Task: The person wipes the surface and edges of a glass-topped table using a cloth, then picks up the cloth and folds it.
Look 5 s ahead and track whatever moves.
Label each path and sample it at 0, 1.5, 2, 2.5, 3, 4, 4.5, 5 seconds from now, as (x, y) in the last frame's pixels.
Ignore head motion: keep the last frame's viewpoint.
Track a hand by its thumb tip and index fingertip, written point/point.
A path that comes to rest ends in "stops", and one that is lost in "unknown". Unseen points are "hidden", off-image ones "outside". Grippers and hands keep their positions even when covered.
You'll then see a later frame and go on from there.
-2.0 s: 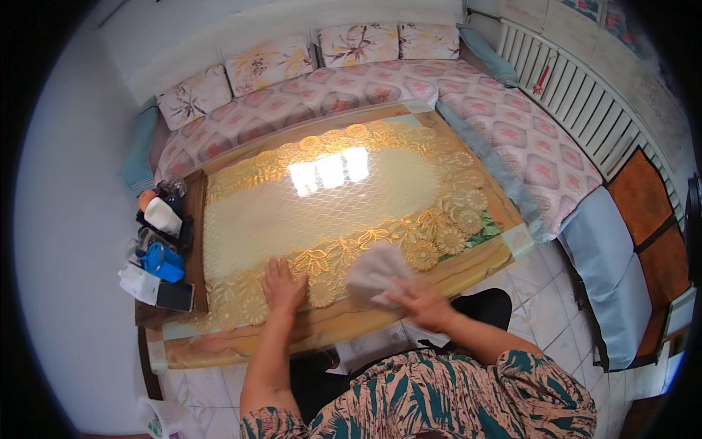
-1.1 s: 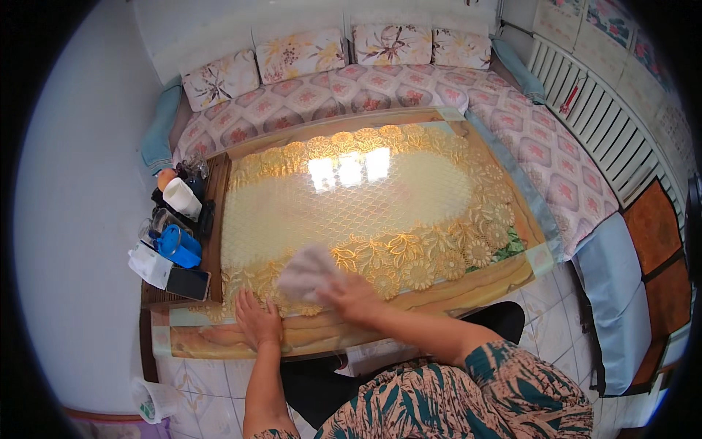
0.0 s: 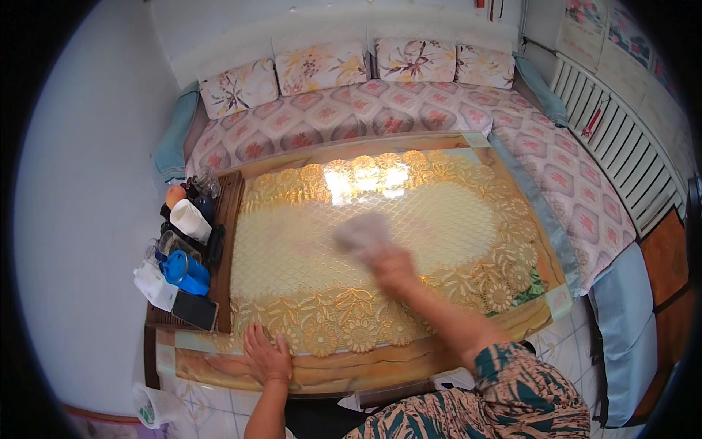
pale pinkish-grey cloth: (363, 236) (426, 280) (337, 329) (307, 286) (429, 250) (302, 285) (279, 314) (239, 352)
left hand: (280, 339)/(258, 326) (279, 334)/(257, 322) (313, 341)/(286, 328) (345, 301)/(321, 280) (440, 280)/(434, 251) (319, 311)/(302, 285) (301, 334)/(279, 312) (261, 370)/(240, 351)
right hand: (371, 261)/(364, 253) (419, 319)/(422, 291) (382, 338)/(379, 309) (454, 308)/(461, 285) (457, 315)/(464, 289) (457, 312)/(463, 287) (456, 309)/(463, 286) (421, 342)/(425, 316)

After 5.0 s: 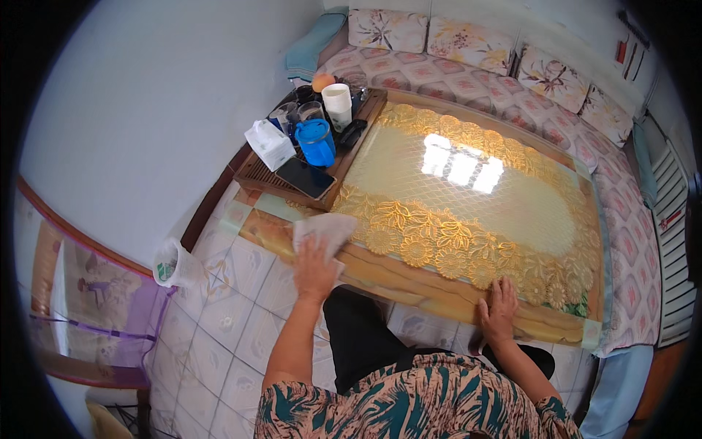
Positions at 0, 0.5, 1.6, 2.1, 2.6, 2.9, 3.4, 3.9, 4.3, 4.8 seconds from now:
pale pinkish-grey cloth: (322, 236) (249, 209) (378, 250) (335, 218) (482, 284) (361, 211) (491, 233) (406, 216) (448, 259) (415, 225)
left hand: (333, 261)/(324, 235) (263, 225)/(248, 211) (386, 282)/(382, 252) (352, 240)/(341, 216) (468, 309)/(481, 279) (374, 236)/(368, 210) (488, 263)/(496, 237) (404, 245)/(400, 219) (442, 291)/(447, 260) (415, 255)/(415, 228)
right hand: (483, 302)/(498, 281) (481, 300)/(495, 278) (473, 295)/(490, 275) (530, 306)/(548, 293) (536, 308)/(554, 296) stops

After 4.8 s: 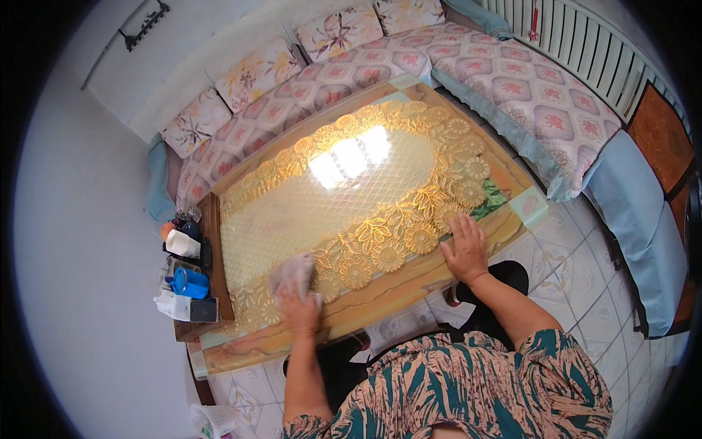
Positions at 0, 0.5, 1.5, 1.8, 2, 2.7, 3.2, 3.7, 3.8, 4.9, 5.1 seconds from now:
pale pinkish-grey cloth: (292, 277) (379, 240) (482, 180) (357, 240) (368, 195) (445, 197) (457, 194) (468, 199) stops
left hand: (313, 295)/(295, 278) (393, 253)/(370, 240) (346, 270)/(326, 257) (341, 273)/(324, 259) (341, 273)/(323, 260) (342, 272)/(324, 258) (345, 268)/(326, 255) (344, 267)/(325, 254) (342, 268)/(323, 255) (341, 271)/(324, 256) (337, 267)/(319, 255)
right hand: (444, 245)/(453, 220) (417, 272)/(421, 244) (467, 213)/(471, 194) (372, 271)/(361, 256) (378, 222)/(370, 208) (445, 237)/(442, 220) (452, 236)/(449, 214) (426, 345)/(427, 345) (425, 349)/(427, 350) (441, 378)/(444, 380) (446, 337)/(445, 334)

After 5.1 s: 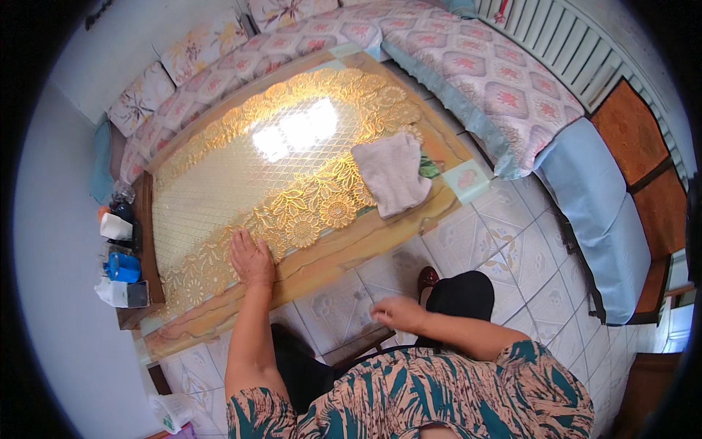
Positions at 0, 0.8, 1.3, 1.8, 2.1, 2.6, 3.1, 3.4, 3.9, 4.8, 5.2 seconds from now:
pale pinkish-grey cloth: (392, 172) (397, 180) (484, 209) (472, 217) (466, 221) hidden hidden hidden hidden (430, 236) (345, 284)
left hand: (261, 243)/(243, 231) (325, 242)/(312, 219) (370, 216)/(352, 192) (370, 222)/(353, 195) (369, 220)/(353, 194) (368, 223)/(355, 196) (371, 220)/(354, 195) (370, 221)/(354, 195) (371, 219)/(356, 194) (318, 239)/(303, 215) (276, 295)/(243, 269)
right hand: (376, 318)/(376, 315) (401, 211)/(395, 195) (486, 198)/(484, 190) (466, 179)/(458, 176) (463, 207)/(458, 208) (454, 212)/(445, 206) (427, 234)/(422, 229) (410, 246)/(408, 238) (443, 233)/(438, 230) (434, 221)/(432, 210) (348, 267)/(346, 263)

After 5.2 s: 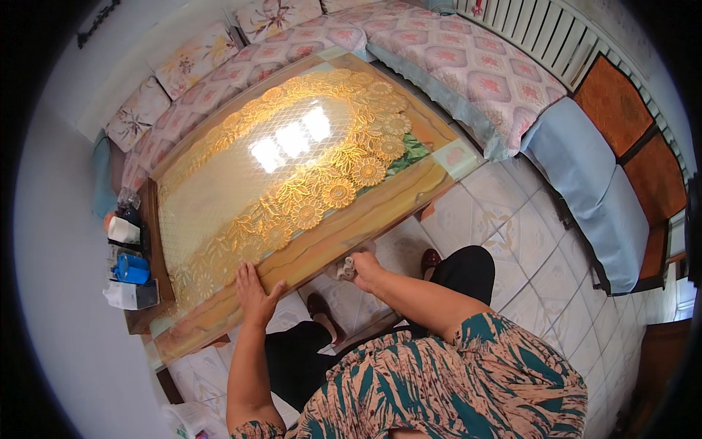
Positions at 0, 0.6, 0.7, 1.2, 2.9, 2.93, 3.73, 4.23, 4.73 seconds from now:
pale pinkish-grey cloth: (347, 267) (452, 205) (430, 222) (367, 266) (303, 318) (298, 324) (341, 281) (249, 337) (346, 280)
left hand: (281, 284)/(248, 263) (271, 262)/(245, 257) (270, 262)/(246, 257) (273, 262)/(247, 257) (297, 326)/(297, 323) (293, 328)/(292, 326) (328, 277)/(330, 269) (239, 328)/(240, 321) (324, 277)/(326, 270)
right hand: (348, 252)/(345, 249) (451, 188)/(446, 184) (435, 200)/(427, 199) (367, 238)/(354, 241) (323, 290)/(324, 281) (324, 282)/(325, 271) (363, 255)/(356, 230) stops

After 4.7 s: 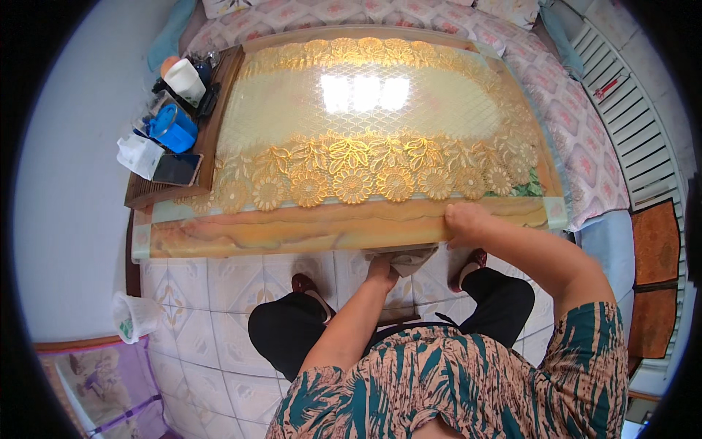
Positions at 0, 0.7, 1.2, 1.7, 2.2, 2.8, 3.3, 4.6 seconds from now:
pale pinkish-grey cloth: (404, 259) (223, 270) (281, 224) (279, 222) (361, 212) (240, 192) (194, 226) (245, 222)
left hand: (386, 245)/(388, 239) (242, 266)/(227, 261) (313, 246)/(290, 226) (307, 237)/(288, 207) (389, 235)/(385, 203) (264, 196)/(244, 175) (213, 241)/(196, 220) (274, 237)/(256, 210)

